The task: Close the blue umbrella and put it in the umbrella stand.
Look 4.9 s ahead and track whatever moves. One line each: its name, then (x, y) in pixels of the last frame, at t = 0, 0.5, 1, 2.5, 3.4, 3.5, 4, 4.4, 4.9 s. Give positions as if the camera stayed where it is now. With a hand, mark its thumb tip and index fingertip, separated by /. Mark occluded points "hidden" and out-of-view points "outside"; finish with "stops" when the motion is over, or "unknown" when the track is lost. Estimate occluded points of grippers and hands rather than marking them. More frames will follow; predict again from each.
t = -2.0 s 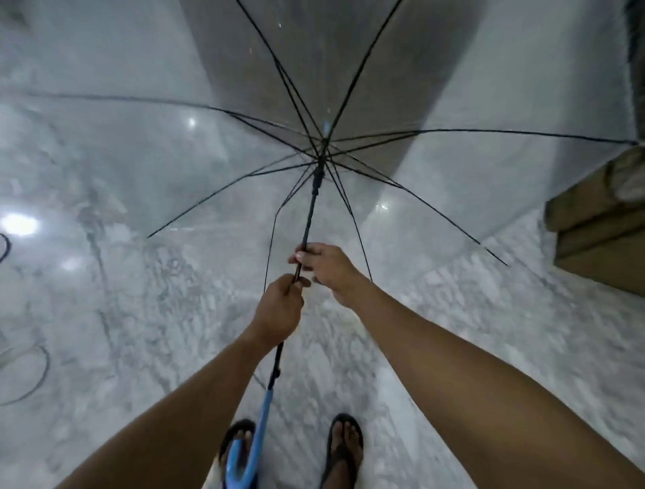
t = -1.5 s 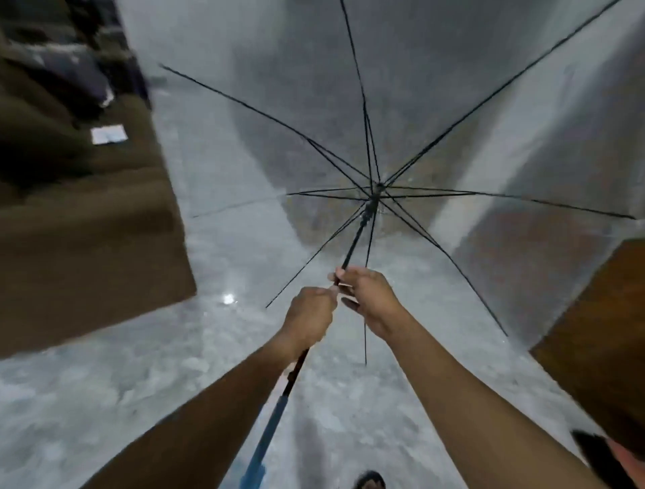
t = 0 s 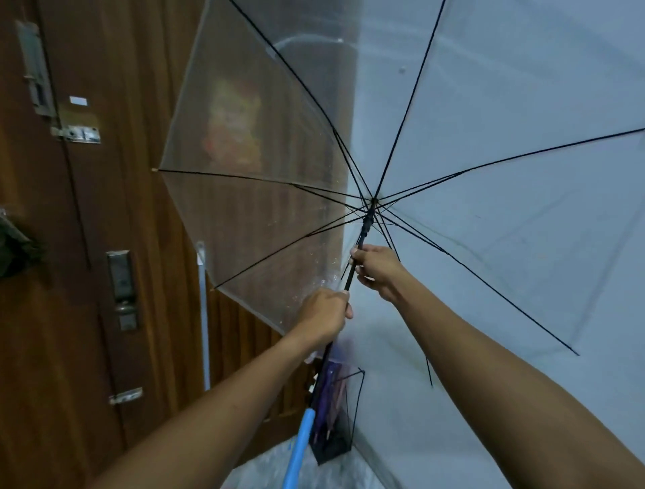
clear umbrella with blue handle: (368, 220) (346, 208) (371, 196) (342, 219) (346, 229) (345, 230) (342, 230) (332, 242) (330, 252)
left hand: (344, 290)/(353, 316) (326, 261)/(327, 282) (344, 246)/(342, 266) (334, 262)/(337, 277) (332, 272)/(335, 285) (335, 274)/(339, 289) (327, 278)/(330, 289) (325, 279)/(331, 289) (320, 283)/(328, 291)
right hand: (354, 254)/(351, 253) (339, 236)/(336, 237) (365, 199)/(356, 205) (329, 238)/(334, 246) (332, 250)/(338, 254) (333, 251)/(340, 254) (332, 247)/(333, 252) (328, 257)/(326, 263) (323, 270)/(318, 277)

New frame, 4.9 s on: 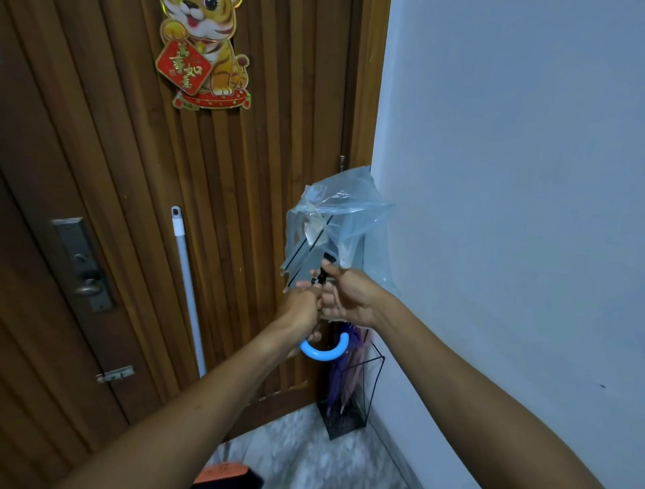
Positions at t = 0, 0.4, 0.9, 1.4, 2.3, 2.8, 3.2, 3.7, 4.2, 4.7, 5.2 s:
clear umbrella with blue handle: (335, 237) (337, 245) (343, 216) (321, 222) (313, 206) (283, 216) (280, 210) (280, 263) (289, 303) (281, 305) (267, 311)
left hand: (317, 284)/(326, 301) (316, 285)/(317, 311) (336, 285)/(326, 323) (330, 199)/(284, 205) (344, 230)/(332, 218) (317, 228)/(312, 226) (312, 208)/(305, 224) (312, 302)/(320, 229) (318, 290)/(309, 280) (313, 282)/(300, 272) (296, 278)/(284, 272)
right hand: (323, 263)/(314, 275) (395, 209)/(381, 228) (325, 207)/(333, 218) (307, 256)/(315, 235) (311, 270)/(303, 248) (317, 281)/(303, 273) (290, 295)/(300, 232) (341, 288)/(324, 271) (316, 242)/(329, 199) (321, 230)/(324, 228) (317, 234)/(311, 241)

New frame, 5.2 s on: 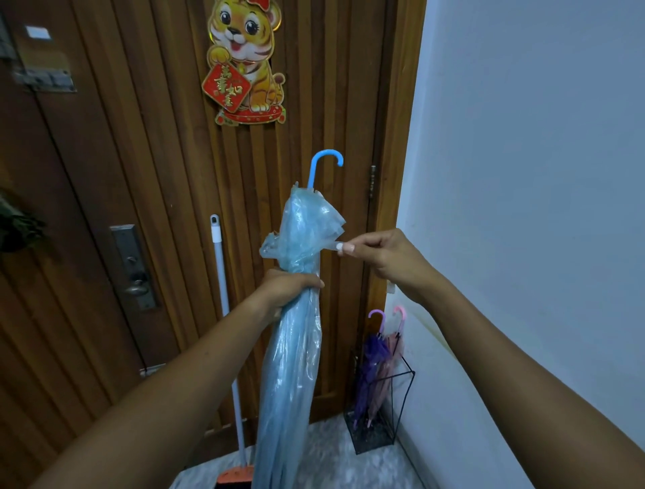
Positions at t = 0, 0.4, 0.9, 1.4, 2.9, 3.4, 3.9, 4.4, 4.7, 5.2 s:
clear umbrella with blue handle: (295, 318) (285, 318) (285, 321) (305, 312) (307, 309) (307, 305) (298, 311) (335, 297) (335, 282) (311, 291)
left hand: (324, 286)/(313, 279) (315, 291)/(312, 285) (313, 290)/(320, 281) (327, 264)/(354, 278) (328, 288)/(359, 272) (332, 287)/(325, 273) (311, 293)/(316, 284) (340, 276)/(351, 282) (360, 286)/(353, 272) (322, 283)/(325, 268)
right hand: (346, 244)/(339, 250) (351, 258)/(349, 270) (332, 242)/(361, 257) (321, 234)/(311, 227) (323, 247)/(319, 252) (313, 256)/(322, 254) (342, 256)/(356, 271) (348, 242)/(362, 250) (326, 249)/(337, 256) (336, 242)/(334, 248)

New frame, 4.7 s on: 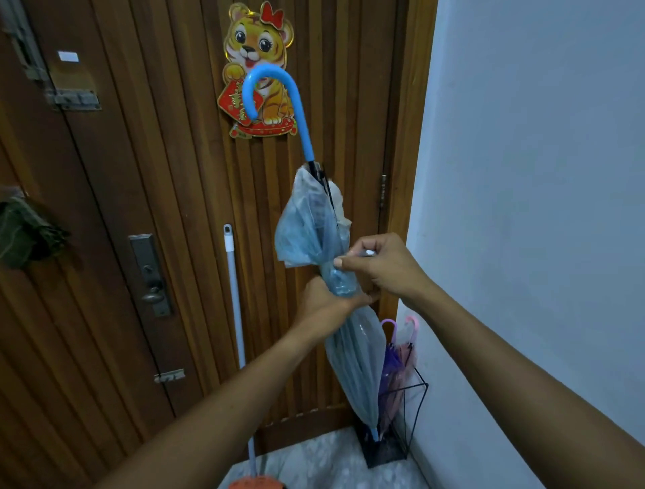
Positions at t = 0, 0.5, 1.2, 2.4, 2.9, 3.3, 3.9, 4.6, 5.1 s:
clear umbrella with blue handle: (345, 292) (321, 302) (336, 300) (325, 305) (331, 304) (341, 304) (362, 296) (395, 298) (423, 284)
left hand: (370, 297)/(363, 283) (331, 294)/(335, 279) (355, 290)/(345, 259) (320, 242)/(348, 240) (329, 243)/(358, 239) (345, 243)/(373, 245) (360, 240)/(384, 239) (398, 237)/(422, 256) (424, 265)/(428, 271)
right hand: (336, 260)/(347, 267) (345, 253)/(344, 260) (334, 250)/(345, 253) (345, 251)/(345, 250) (348, 249)/(354, 250) (355, 254)/(364, 252) (376, 249)/(377, 245) (406, 250)/(416, 254) (437, 243)/(438, 235)

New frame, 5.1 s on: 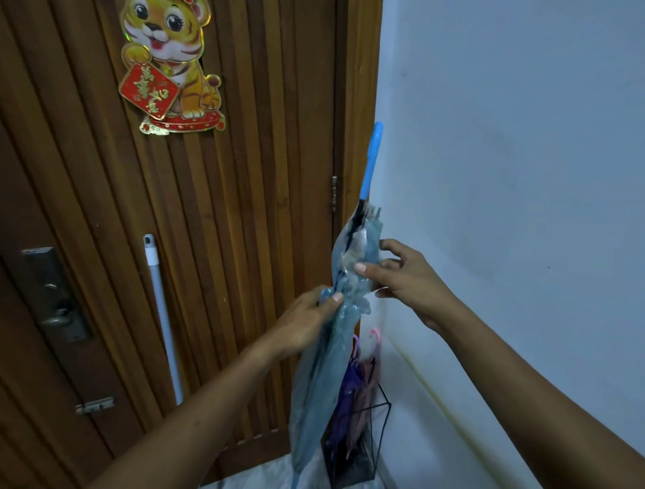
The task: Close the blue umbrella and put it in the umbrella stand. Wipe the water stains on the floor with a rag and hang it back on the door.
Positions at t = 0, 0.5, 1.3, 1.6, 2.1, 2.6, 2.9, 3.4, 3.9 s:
clear umbrella with blue handle: (338, 318) (360, 282) (371, 287) (363, 330) (357, 395) (368, 397) stops
left hand: (344, 291)/(354, 297) (356, 274)/(361, 268) (374, 263)/(372, 268) (365, 315)/(363, 316) (353, 383)/(355, 381) (339, 381)/(343, 375) (288, 372)/(294, 366) (64, 310)/(80, 299) outside
right hand: (355, 265)/(360, 253) (367, 270)/(368, 259) (381, 275)/(386, 271) (374, 321)/(376, 314) (358, 385)/(362, 383) (357, 381)/(373, 372) (316, 373)/(324, 367) (113, 319)/(124, 303) outside

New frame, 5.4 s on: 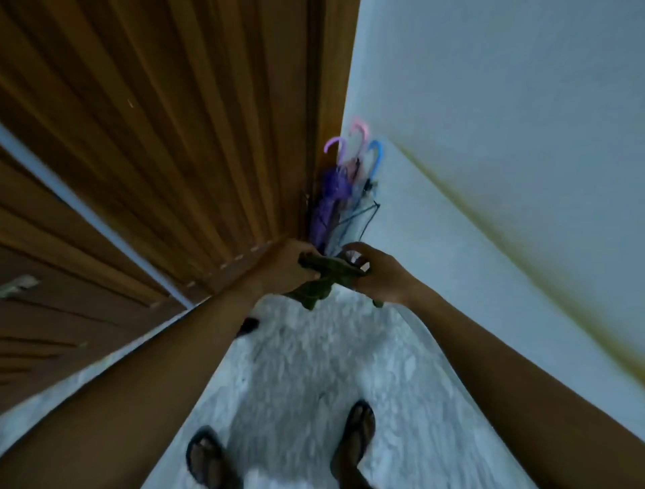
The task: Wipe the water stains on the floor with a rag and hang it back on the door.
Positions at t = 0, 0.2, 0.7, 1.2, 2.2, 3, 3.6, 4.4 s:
green striped rag: (324, 274) (344, 309) (347, 296) (342, 311) (330, 299) (296, 288) (280, 297) (353, 307)
left hand: (316, 277)/(321, 270) (342, 302)/(343, 298) (339, 294)/(341, 293) (335, 322)/(335, 317) (311, 300)/(307, 287) (280, 298)/(267, 282) (266, 283)/(261, 279) (321, 328)/(318, 300)
right hand: (343, 280)/(342, 251) (344, 309)/(343, 306) (357, 295)/(351, 290) (350, 305)/(351, 309) (319, 292)/(326, 279) (285, 286)/(285, 272) (268, 298)/(267, 282) (342, 299)/(350, 287)

